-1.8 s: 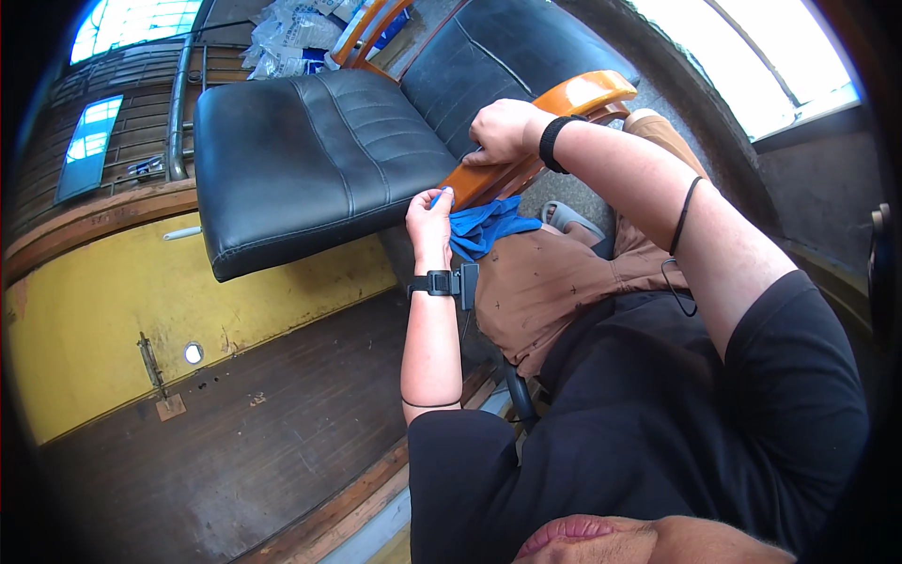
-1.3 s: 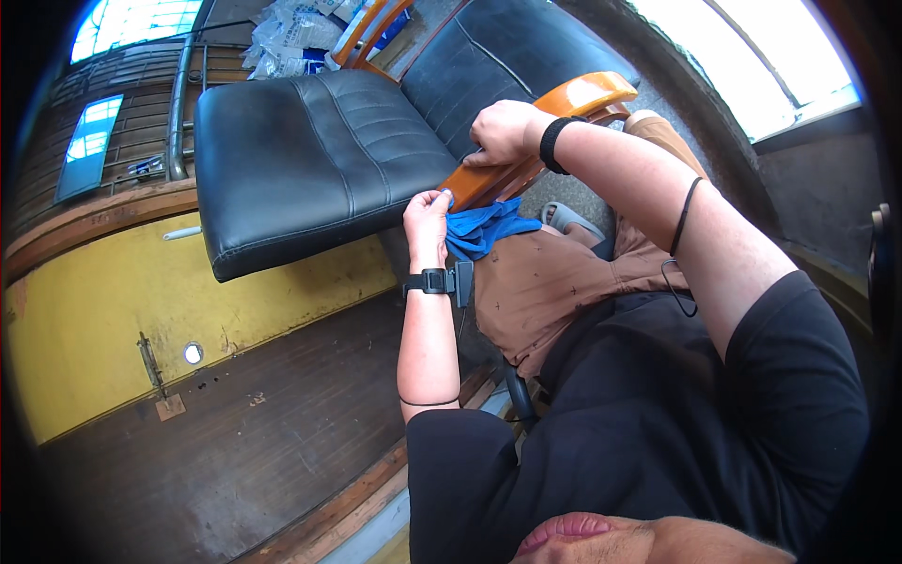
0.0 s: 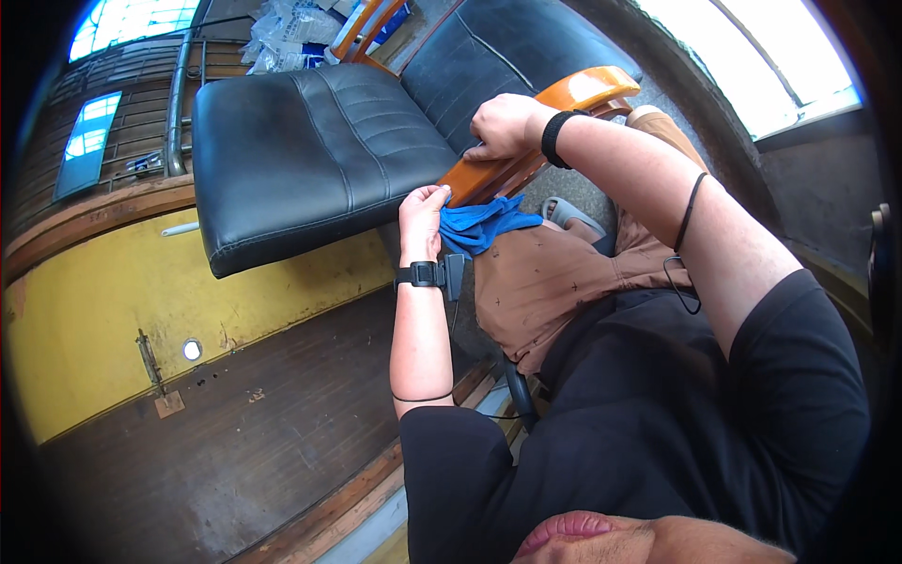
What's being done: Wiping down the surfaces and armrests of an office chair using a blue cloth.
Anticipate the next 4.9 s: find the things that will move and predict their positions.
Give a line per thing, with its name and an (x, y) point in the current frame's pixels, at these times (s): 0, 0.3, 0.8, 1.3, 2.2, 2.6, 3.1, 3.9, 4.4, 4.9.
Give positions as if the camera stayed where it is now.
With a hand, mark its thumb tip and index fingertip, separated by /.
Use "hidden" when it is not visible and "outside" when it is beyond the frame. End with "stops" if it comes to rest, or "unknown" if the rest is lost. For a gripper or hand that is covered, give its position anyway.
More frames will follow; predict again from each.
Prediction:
left hand: (445, 186)/(441, 188) (448, 184)/(443, 186) (432, 169)/(428, 174) (451, 181)/(444, 178) (436, 174)/(430, 179) (447, 168)/(446, 168) (443, 173)/(447, 170) (440, 173)/(446, 169) (444, 171)/(442, 173) (443, 165)/(445, 165)

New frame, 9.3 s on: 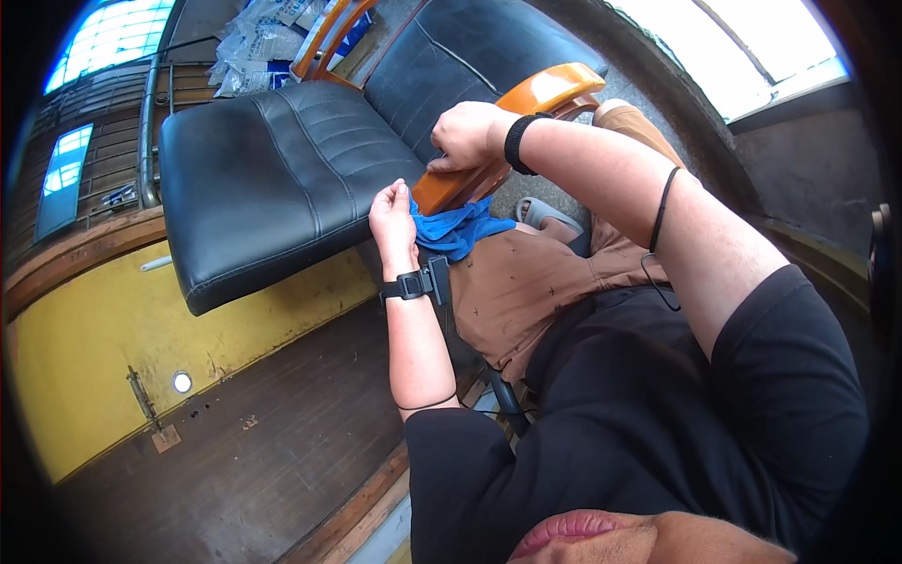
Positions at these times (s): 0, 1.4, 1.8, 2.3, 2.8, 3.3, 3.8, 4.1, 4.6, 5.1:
left hand: (400, 183)/(401, 182) (395, 193)/(401, 186) (406, 198)/(404, 188) (410, 188)/(405, 180) (409, 185)/(416, 179) (410, 185)/(416, 180) (410, 189)/(417, 180) (411, 186)/(419, 178) (406, 181)/(410, 181) (404, 183)/(403, 186)

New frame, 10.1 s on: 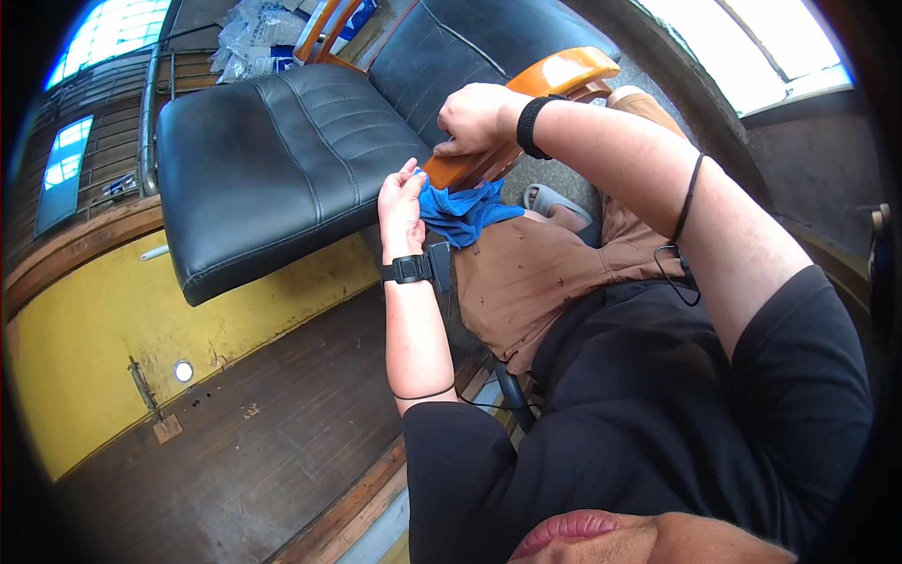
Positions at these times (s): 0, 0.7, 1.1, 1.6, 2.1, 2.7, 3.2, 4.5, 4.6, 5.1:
blue cloth: (462, 211) (467, 210) (465, 209) (474, 209) (470, 201) (477, 201) (474, 205) (453, 221) (459, 217) (484, 211)
left hand: (421, 171)/(414, 172) (428, 169)/(422, 166) (427, 168)/(421, 170) (430, 163)/(423, 167) (420, 153)/(412, 160) (428, 150)/(420, 159) (422, 155)/(414, 161) (395, 186)/(390, 186) (406, 180)/(400, 183) (462, 194)/(458, 191)
right hand: (440, 150)/(464, 134) (443, 153)/(468, 136) (443, 149)/(468, 135) (434, 128)/(459, 121) unknown

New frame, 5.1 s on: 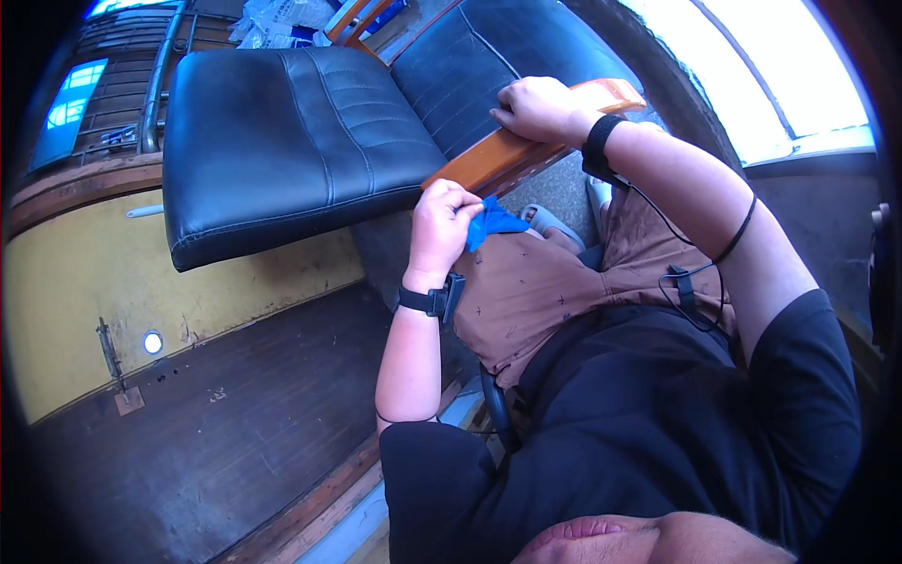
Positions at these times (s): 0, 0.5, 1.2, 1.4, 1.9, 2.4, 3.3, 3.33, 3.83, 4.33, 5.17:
blue cloth: (492, 221) (481, 219) (474, 219) (472, 219) (478, 218) (475, 218) (468, 219) (469, 219) (469, 219) (466, 218) (464, 225)
left hand: (472, 201)/(468, 198) (459, 196)/(452, 193) (430, 175)/(425, 172) (432, 176)/(425, 169) (431, 180)/(425, 180) (435, 176)/(427, 172) (435, 176)/(434, 172) (436, 176)/(435, 172) (436, 178)/(435, 172) (436, 179)/(436, 172) (428, 192)/(419, 199)

